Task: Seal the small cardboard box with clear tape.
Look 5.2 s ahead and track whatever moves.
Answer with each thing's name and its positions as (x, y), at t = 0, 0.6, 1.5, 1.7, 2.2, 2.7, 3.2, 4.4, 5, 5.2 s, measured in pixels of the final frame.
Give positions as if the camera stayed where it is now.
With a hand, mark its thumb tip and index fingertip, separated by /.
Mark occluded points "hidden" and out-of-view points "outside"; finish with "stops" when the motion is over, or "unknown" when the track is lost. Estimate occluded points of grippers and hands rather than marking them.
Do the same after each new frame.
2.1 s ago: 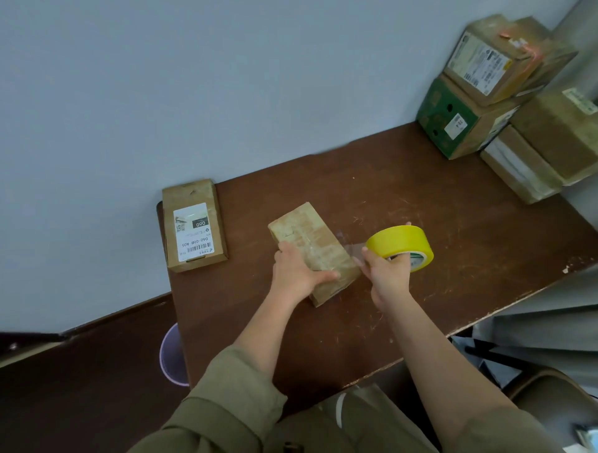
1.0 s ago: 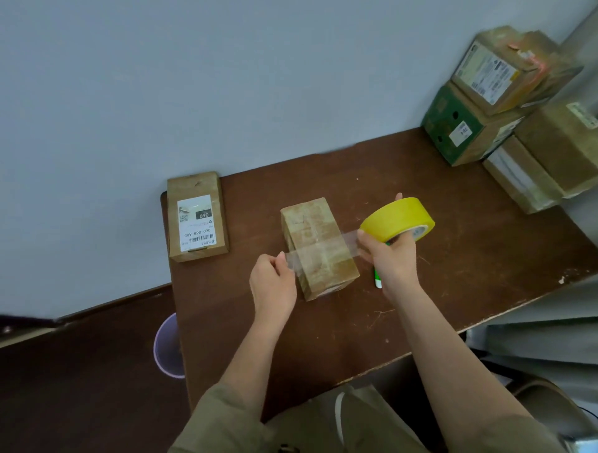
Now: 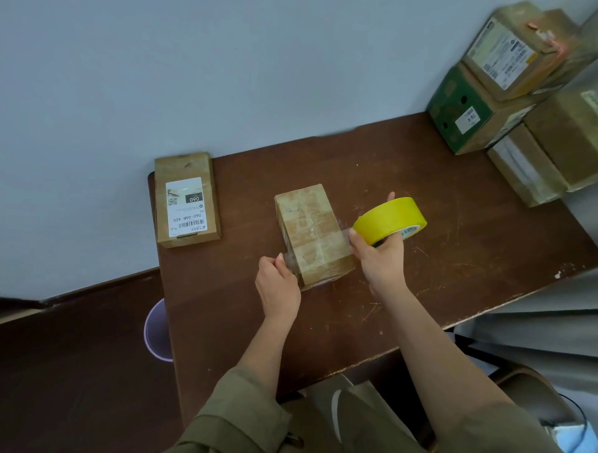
small cardboard box: (313, 235) (312, 233) (314, 231) (316, 233) (317, 232) (319, 230) (322, 231) (305, 240) (284, 247) (289, 245)
yellowish roll of clear tape: (390, 221) (383, 231) (383, 236) (385, 239) (385, 240) (385, 241) (385, 243) (381, 236) (350, 236) (350, 238)
left hand: (275, 255)/(281, 266) (288, 253)/(292, 265) (309, 244)/(286, 224) (321, 256)/(287, 227) (313, 242)/(289, 225) (319, 219)/(280, 219) (299, 213)/(276, 215) (309, 222)/(270, 196) (262, 225)/(242, 195) (263, 212)/(262, 202)
right hand: (349, 229)/(396, 191) (349, 237)/(363, 235) (349, 239)/(363, 236) (349, 241)/(361, 242) (350, 241)/(360, 247) (350, 242)/(362, 243) (351, 243)/(364, 245) (357, 227)/(367, 227) (320, 239)/(326, 239) (324, 235)/(329, 230)

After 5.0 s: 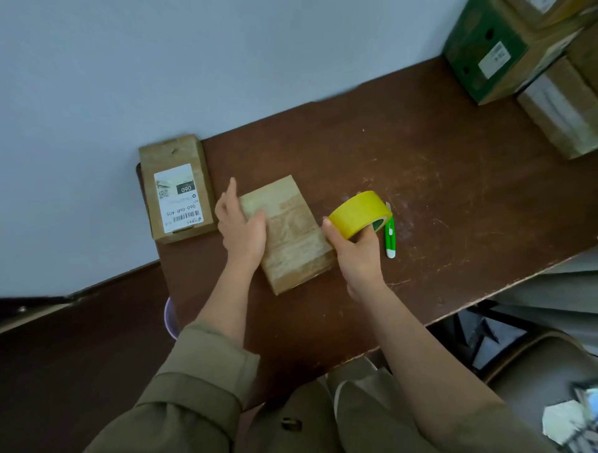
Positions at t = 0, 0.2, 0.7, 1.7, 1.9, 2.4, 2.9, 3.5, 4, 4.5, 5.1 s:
small cardboard box: (287, 234) (293, 232) (292, 231) (284, 229) (285, 225) (301, 228) (296, 234) (287, 239) (281, 241) (275, 230) (299, 234)
yellowish roll of clear tape: (359, 216) (360, 218) (357, 224) (354, 221) (356, 220) (363, 208) (365, 209) (355, 213) (344, 221) (345, 219) (356, 218)
left hand: (260, 213)/(235, 180) (260, 197)/(258, 186) (262, 197)/(260, 187) (312, 202)/(268, 190) (319, 207)/(279, 175) (305, 197)/(273, 160) (301, 194)/(255, 162) (284, 210)/(237, 183) (277, 214)/(225, 194) (297, 214)/(256, 195) (305, 209)/(262, 185)
right hand: (325, 223)/(333, 221) (330, 218)/(335, 212) (330, 225)/(338, 218) (327, 234)/(332, 231) (327, 233)/(333, 232) (334, 207)/(346, 178) (335, 207)/(344, 189) (320, 222)/(330, 214) (315, 232)/(322, 218) (315, 233)/(318, 228) (330, 208)/(342, 182)

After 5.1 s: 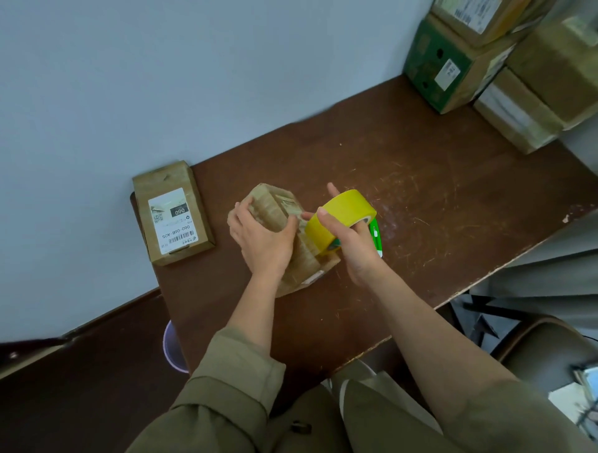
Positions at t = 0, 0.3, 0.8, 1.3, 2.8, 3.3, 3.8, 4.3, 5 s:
yellowish roll of clear tape: (340, 219) (330, 226) (356, 223) (363, 218) (357, 216) (360, 217) (345, 211) (368, 192) (356, 189)
left hand: (293, 217)/(251, 199) (290, 211)/(229, 203) (288, 219)/(236, 205) (287, 227)/(246, 213) (300, 236)/(273, 210) (322, 214)/(278, 209) (290, 216)/(262, 192) (282, 223)/(249, 197) (278, 229)/(244, 202)
right hand: (315, 212)/(325, 188) (295, 229)/(296, 219) (327, 219)/(327, 220) (340, 217)/(343, 214) (332, 226)/(341, 230) (333, 228)/(342, 237) (332, 200)/(330, 191) (330, 209)/(356, 167) (327, 209)/(336, 191)

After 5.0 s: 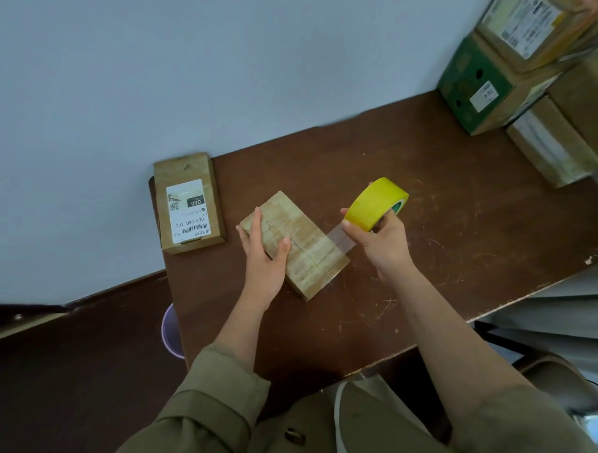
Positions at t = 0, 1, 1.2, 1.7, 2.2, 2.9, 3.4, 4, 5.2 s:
small cardboard box: (294, 245) (293, 235) (295, 236) (303, 235) (310, 247) (316, 240) (317, 239) (321, 239) (311, 234)
yellowish roll of clear tape: (376, 206) (357, 225) (359, 226) (359, 208) (352, 226) (353, 218) (355, 220) (376, 225) (354, 223)
left hand: (291, 236)/(261, 204) (327, 223)/(280, 204) (328, 227)/(280, 204) (312, 234)/(304, 208) (349, 261)/(321, 233) (357, 251)/(333, 237) (349, 251)/(331, 222) (333, 249)/(289, 201) (306, 214)/(301, 200)
right hand: (344, 222)/(356, 206) (332, 240)/(338, 228) (333, 240)/(338, 231) (347, 206)/(336, 221) (346, 232)/(336, 229) (402, 217)/(406, 223) (399, 206)/(383, 217) (374, 238)/(357, 219) (331, 265)/(338, 206)

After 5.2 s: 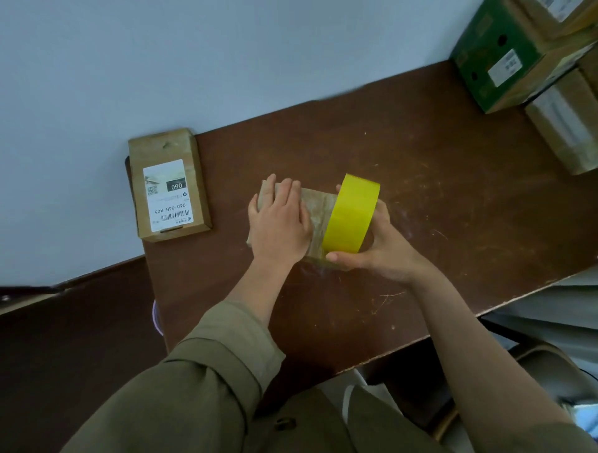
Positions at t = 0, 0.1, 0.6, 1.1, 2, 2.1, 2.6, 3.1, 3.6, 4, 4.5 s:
small cardboard box: (304, 224) (303, 224) (311, 227) (306, 235) (303, 232) (303, 232) (303, 231) (300, 229) (299, 233) (326, 230) (329, 263)
yellowish roll of clear tape: (351, 216) (352, 212) (373, 172) (368, 199) (376, 193) (375, 193) (368, 201) (361, 202) (370, 196) (396, 172) (376, 223)
left hand: (299, 201)/(293, 186) (299, 200)/(293, 184) (301, 200)/(297, 186) (303, 205)/(308, 191) (318, 198)/(293, 184) (317, 197)/(292, 183) (315, 194)/(292, 183) (337, 209)/(308, 185) (326, 201)/(321, 214) (334, 232)/(323, 202) (372, 281)/(336, 236)
right hand: (324, 264)/(335, 196) (323, 256)/(332, 198) (338, 211)/(353, 168) (346, 212)/(351, 188) (368, 184)/(369, 177) (369, 184)/(370, 178) (363, 189)/(360, 185) (347, 194)/(360, 190) (355, 186)/(359, 184) (383, 196)/(362, 173) (392, 238)/(366, 222)

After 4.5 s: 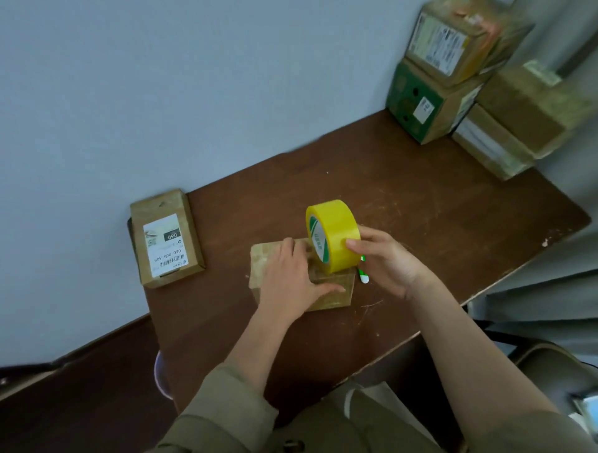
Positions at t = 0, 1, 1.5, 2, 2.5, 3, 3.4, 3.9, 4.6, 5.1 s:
small cardboard box: (302, 275) (301, 287) (325, 326) (322, 325) (329, 308) (325, 307) (326, 307) (317, 307) (322, 307) (322, 307)
yellowish roll of clear tape: (333, 235) (343, 266) (325, 237) (281, 256) (268, 252) (259, 253) (260, 252) (231, 229) (288, 202) (315, 194)
green utility knife: (363, 271) (375, 262) (390, 245) (362, 277) (335, 286) (333, 292) (324, 291) (343, 286) (363, 273) (363, 273)
left hand: (343, 287)/(309, 254) (359, 306)/(317, 224) (341, 263)/(335, 264) (307, 276)/(307, 272) (300, 259)/(298, 264) (296, 257)/(293, 260) (295, 261)/(291, 262) (262, 246)/(253, 238) (300, 237)/(300, 216) (307, 229)/(299, 228)
right hand: (345, 244)/(326, 236) (375, 269)/(381, 268) (384, 262)/(388, 264) (359, 282)/(361, 265) (333, 279)/(337, 265) (329, 283)/(329, 272) (320, 284)/(316, 278) (345, 279)/(335, 273) (344, 210)/(338, 214) (310, 218)/(314, 203)

